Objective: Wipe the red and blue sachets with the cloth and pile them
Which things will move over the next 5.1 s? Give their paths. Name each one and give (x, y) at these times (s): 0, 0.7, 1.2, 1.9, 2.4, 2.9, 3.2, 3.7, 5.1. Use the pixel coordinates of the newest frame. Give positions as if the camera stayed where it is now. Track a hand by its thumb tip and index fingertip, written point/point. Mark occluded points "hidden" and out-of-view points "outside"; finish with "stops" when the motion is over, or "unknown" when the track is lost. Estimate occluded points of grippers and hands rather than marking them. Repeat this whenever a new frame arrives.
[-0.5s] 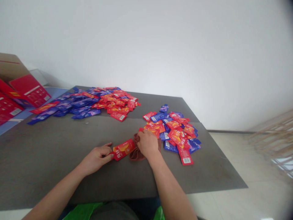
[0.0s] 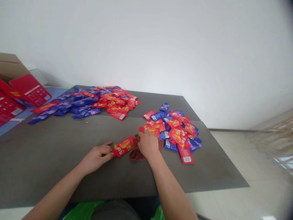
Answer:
brown cloth: (142, 149) (146, 157) (146, 157) (146, 156) (145, 157) (146, 158) (146, 157) (130, 150) (132, 146)
red sachet: (124, 147) (125, 147) (126, 147) (127, 145) (130, 145) (129, 136) (126, 141) (121, 152) (120, 150)
left hand: (115, 153)/(104, 160) (103, 157)/(98, 159) (123, 152)/(119, 155) (125, 155)/(122, 152) (126, 154)/(126, 148) (123, 139)/(123, 140) (124, 143)/(124, 146) (122, 148)/(121, 153) (121, 148)/(120, 154)
right hand: (142, 139)/(140, 138) (148, 151)/(149, 147) (148, 151)/(149, 147) (147, 150)/(149, 147) (148, 150)/(149, 147) (149, 151)/(149, 149) (150, 151)/(149, 148) (126, 144)/(127, 141) (128, 139)/(128, 137)

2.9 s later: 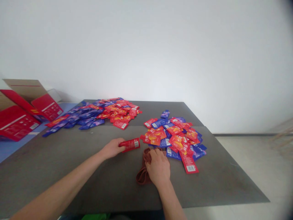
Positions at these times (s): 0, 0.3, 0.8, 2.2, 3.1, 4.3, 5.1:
brown cloth: (147, 167) (147, 167) (131, 159) (132, 155) (138, 147) (138, 151) (130, 158)
red sachet: (130, 145) (128, 150) (122, 161) (122, 159) (125, 154) (124, 157) (120, 161)
left hand: (124, 148)/(125, 149) (125, 152)/(125, 155) (123, 157)/(122, 162) (122, 157)/(121, 163) stops
right hand: (150, 160)/(150, 157) (151, 160)/(150, 157) (127, 153)/(127, 150) (128, 148)/(129, 146) (133, 141)/(133, 139) (133, 143)/(134, 141) (127, 150)/(128, 148)

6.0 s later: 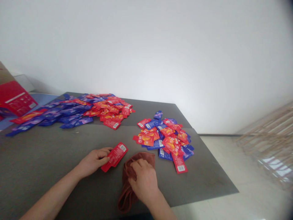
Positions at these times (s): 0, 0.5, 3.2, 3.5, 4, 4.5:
brown cloth: (134, 177) (139, 175) hidden (140, 172) (130, 181) (120, 173)
red sachet: (115, 156) (126, 136) (147, 136) stops
red sachet: (111, 123) (111, 123) (111, 123) (110, 129) (109, 167) (105, 170)
left hand: (112, 158)/(111, 166) (125, 133)/(121, 138) (106, 127)/(107, 124) (106, 133)/(105, 132) (112, 162)/(110, 163) (109, 169)/(109, 168)

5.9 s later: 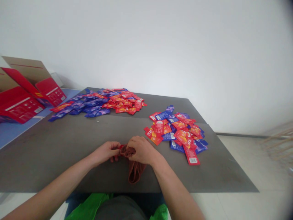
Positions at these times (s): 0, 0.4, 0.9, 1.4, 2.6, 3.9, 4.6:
brown cloth: (136, 163) (139, 160) (139, 150) (137, 153) (148, 150) (143, 153) (152, 151)
red sachet: (124, 150) (126, 150) (128, 147) (128, 148) (132, 150) stops
left hand: (125, 152)/(122, 154) (126, 151)/(123, 157) (127, 152)/(124, 158) (126, 153)/(122, 158) (125, 153)/(121, 159) (124, 154)/(119, 159) (124, 154)/(118, 159)
right hand: (129, 156)/(130, 152) (132, 153)/(131, 150) (137, 142)/(137, 141) (135, 144)/(135, 142) (145, 140)/(144, 138) (141, 146)/(140, 145) (149, 143)/(149, 141)

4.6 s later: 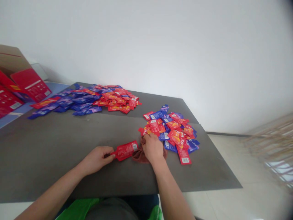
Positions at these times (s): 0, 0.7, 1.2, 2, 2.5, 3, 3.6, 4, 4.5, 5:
brown cloth: (146, 152) (138, 153) (151, 159) (153, 163) (152, 163) (152, 163) (152, 163) (152, 163) (142, 160) (137, 142)
red sachet: (126, 150) (125, 151) (127, 151) (127, 152) (127, 152) (128, 152) (129, 151) (128, 145) (125, 140) (126, 143)
left hand: (116, 155)/(109, 161) (116, 154)/(110, 160) (116, 154)/(110, 160) (105, 160)/(109, 156) (118, 162)/(118, 156) (114, 166)/(116, 157) (125, 164)/(123, 155) (122, 150)/(121, 152) (124, 144)/(120, 148) (125, 148)/(118, 154)
right hand: (143, 143)/(143, 141) (136, 145)/(136, 143) (153, 149)/(152, 146) (154, 155)/(154, 152) (154, 155)/(154, 152) (154, 155)/(154, 152) (154, 155)/(155, 153) (153, 155)/(154, 152) (143, 150)/(142, 146) (137, 133)/(137, 132)

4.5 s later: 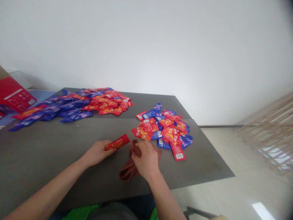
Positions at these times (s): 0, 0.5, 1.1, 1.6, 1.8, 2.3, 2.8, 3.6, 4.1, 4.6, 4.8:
brown cloth: (135, 162) (130, 144) (133, 145) (139, 142) (121, 158) (121, 159) (121, 159) (134, 148) (135, 149) (131, 149) (123, 161)
left hand: (116, 148)/(113, 152) (117, 151)/(111, 158) (117, 151)/(111, 158) (117, 152)/(110, 158) (117, 152)/(113, 157) (116, 152)/(113, 157) (116, 153)/(113, 157) (116, 152)/(110, 158) (116, 152)/(110, 158) (116, 152)/(110, 157) (115, 153)/(113, 157)
right hand: (136, 151)/(135, 148) (130, 135)/(130, 133) (132, 135)/(131, 134) (136, 133)/(136, 132) (120, 148)/(120, 147) (119, 148)/(119, 147) (118, 149)/(119, 149) (130, 139)/(130, 137) (131, 139)/(131, 137) (130, 139)/(130, 137) (119, 150)/(120, 149)

